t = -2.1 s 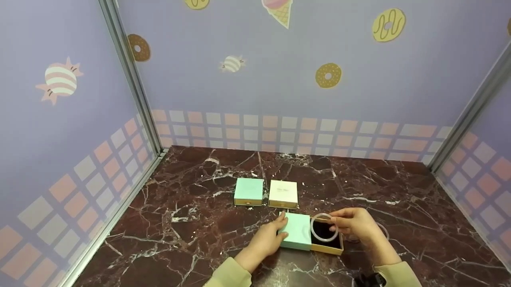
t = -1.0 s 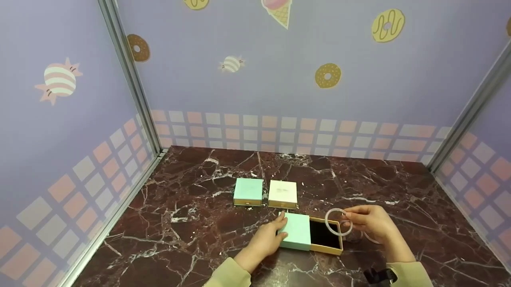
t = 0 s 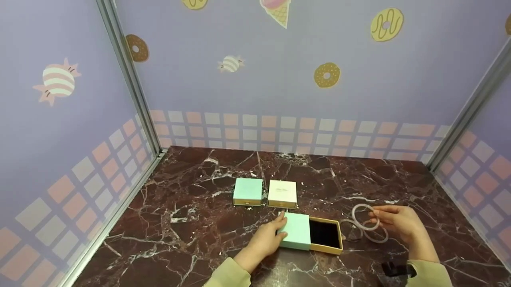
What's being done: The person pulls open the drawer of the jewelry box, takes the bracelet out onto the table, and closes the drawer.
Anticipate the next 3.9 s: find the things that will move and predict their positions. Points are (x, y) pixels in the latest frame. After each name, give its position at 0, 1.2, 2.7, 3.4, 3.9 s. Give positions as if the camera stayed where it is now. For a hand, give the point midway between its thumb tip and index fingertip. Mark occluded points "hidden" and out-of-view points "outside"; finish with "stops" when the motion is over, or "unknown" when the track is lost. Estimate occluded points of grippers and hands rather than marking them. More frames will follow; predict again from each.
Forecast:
translucent white bangle bracelet: (366, 217) (391, 219) hidden (399, 229) (398, 229)
right hand: (366, 207) (395, 212) unknown

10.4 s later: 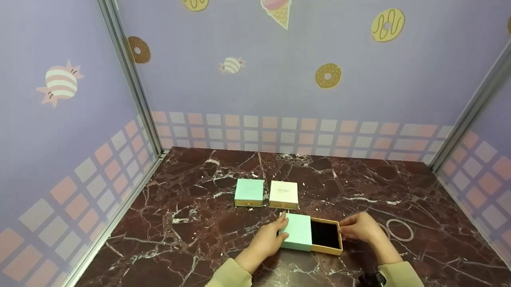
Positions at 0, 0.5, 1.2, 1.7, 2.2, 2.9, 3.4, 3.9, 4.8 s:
right hand: (335, 226) (333, 226) (331, 227) (330, 227) (328, 226) (327, 226) (326, 225) (324, 225) (319, 224)

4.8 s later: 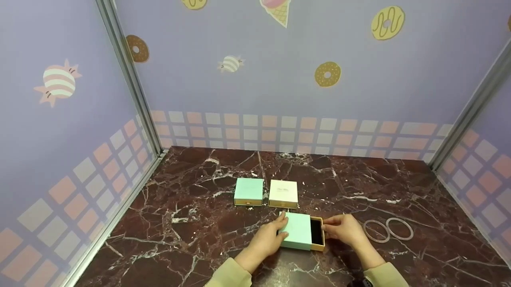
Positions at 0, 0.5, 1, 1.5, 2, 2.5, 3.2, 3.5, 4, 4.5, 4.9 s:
right hand: (319, 223) (317, 223) (315, 223) (312, 222) (310, 222) (308, 221) (308, 222) (309, 222) (309, 223) (310, 220) (309, 213)

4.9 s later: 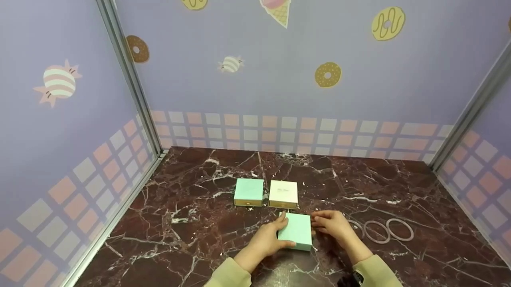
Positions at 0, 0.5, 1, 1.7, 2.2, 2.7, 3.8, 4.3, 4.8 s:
mint green jewelry box with drawer: (296, 231) (296, 231) (294, 231) (296, 230) (297, 232) (298, 232) (315, 221) (320, 210) (320, 201)
left hand: (289, 227) (287, 228) (284, 226) (276, 218) (281, 219) (282, 221) (301, 210) (306, 200) (308, 192)
right hand: (309, 213) (301, 211) (302, 215) (309, 230) (309, 236) (308, 226) (325, 215) (328, 205) (330, 196)

